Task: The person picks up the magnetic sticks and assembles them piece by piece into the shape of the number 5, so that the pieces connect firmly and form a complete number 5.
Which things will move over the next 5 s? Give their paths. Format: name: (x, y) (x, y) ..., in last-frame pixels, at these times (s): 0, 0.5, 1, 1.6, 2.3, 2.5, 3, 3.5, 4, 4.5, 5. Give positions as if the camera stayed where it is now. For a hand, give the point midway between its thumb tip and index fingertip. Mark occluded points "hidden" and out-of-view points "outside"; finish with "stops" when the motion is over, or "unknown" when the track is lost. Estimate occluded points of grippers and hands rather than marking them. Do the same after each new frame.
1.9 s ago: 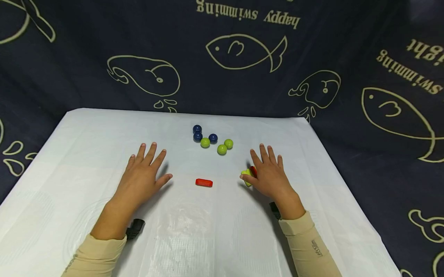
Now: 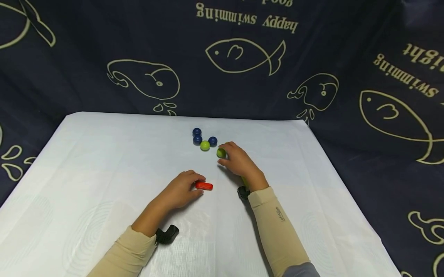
green magnetic ball: (221, 153) (220, 160) (220, 171) (218, 182) stops
green magnetic ball: (205, 145) (205, 145) (205, 145) (205, 145) (205, 145) (205, 145) (205, 145) (206, 145) (206, 149) (197, 161) (187, 171)
left hand: (203, 188) (202, 189) (202, 186) (202, 184) (196, 182) (191, 175) (198, 153) (208, 144) (208, 149) (200, 161) (191, 173)
right hand: (219, 155) (218, 160) (218, 173) (216, 183) stops

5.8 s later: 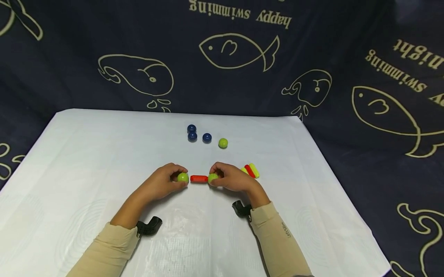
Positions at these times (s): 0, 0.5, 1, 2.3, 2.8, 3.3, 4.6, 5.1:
yellow-green magnetic stick: hidden hidden hidden (237, 178) (228, 179) (227, 174) (187, 186) (187, 186)
left hand: (186, 179) (187, 179) (187, 179) (187, 175) (187, 174) stops
right hand: (211, 180) (211, 181) (211, 180) (236, 177) (228, 181) (227, 172) (187, 184) (187, 183)

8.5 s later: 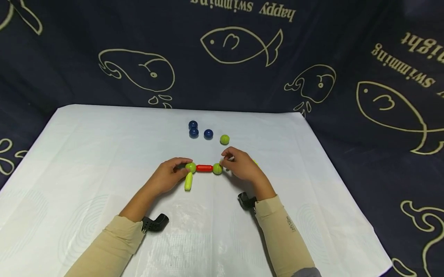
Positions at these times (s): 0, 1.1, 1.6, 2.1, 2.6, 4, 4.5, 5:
green magnetic ball: (225, 139) (224, 141) (218, 155) (203, 180) (191, 193) stops
left hand: (189, 167) (191, 165) (191, 165) (191, 164) (191, 164) (191, 165) (189, 165) (191, 194)
right hand: (221, 159) (223, 141) (219, 156) (203, 179) (191, 194) (191, 194) (208, 180) (244, 167)

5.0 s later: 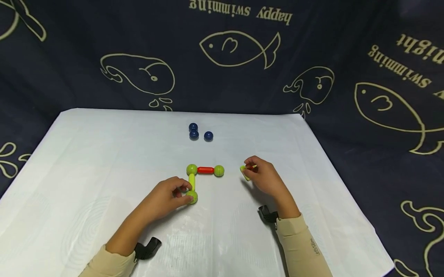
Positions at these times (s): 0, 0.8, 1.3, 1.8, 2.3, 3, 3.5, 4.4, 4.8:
yellow-green magnetic stick: (245, 173) (238, 179) (229, 187) (212, 197) (204, 197) stops
right hand: (244, 169) (238, 181) (231, 188) (214, 198) (207, 198) (214, 168) (214, 142) (206, 136) (207, 137)

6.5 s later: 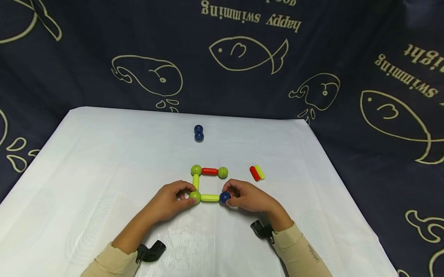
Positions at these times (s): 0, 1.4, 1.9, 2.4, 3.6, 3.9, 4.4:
red magnetic stick: (210, 172) (210, 172) (210, 172) (210, 172) (213, 161) (214, 156) (214, 155)
green magnetic ball: (223, 172) (223, 172) (223, 172) (223, 172) (226, 162) (226, 157) (226, 156)
green magnetic ball: (196, 170) (196, 170) (196, 170) (196, 170) (200, 159) (202, 154) (202, 153)
yellow-green magnetic stick: (196, 182) (196, 182) (196, 182) (196, 182) (200, 171) (201, 165) (202, 164)
green magnetic ball: (195, 197) (195, 197) (195, 197) (195, 197) (199, 184) (200, 178) (201, 176)
yellow-green magnetic stick: (210, 199) (210, 199) (210, 199) (210, 199) (213, 185) (215, 179) (215, 178)
blue magnetic ball: (225, 198) (225, 199) (225, 199) (225, 199) (227, 186) (228, 180) (228, 178)
red magnetic stick: (255, 174) (255, 172) (253, 174) (246, 182) (236, 189) (233, 193) (230, 192)
left hand: (196, 198) (196, 198) (196, 199) (196, 199) (200, 184) (202, 178) (202, 176)
right hand: (226, 199) (252, 176) (251, 177) (247, 185) (237, 187) (233, 187) (232, 184)

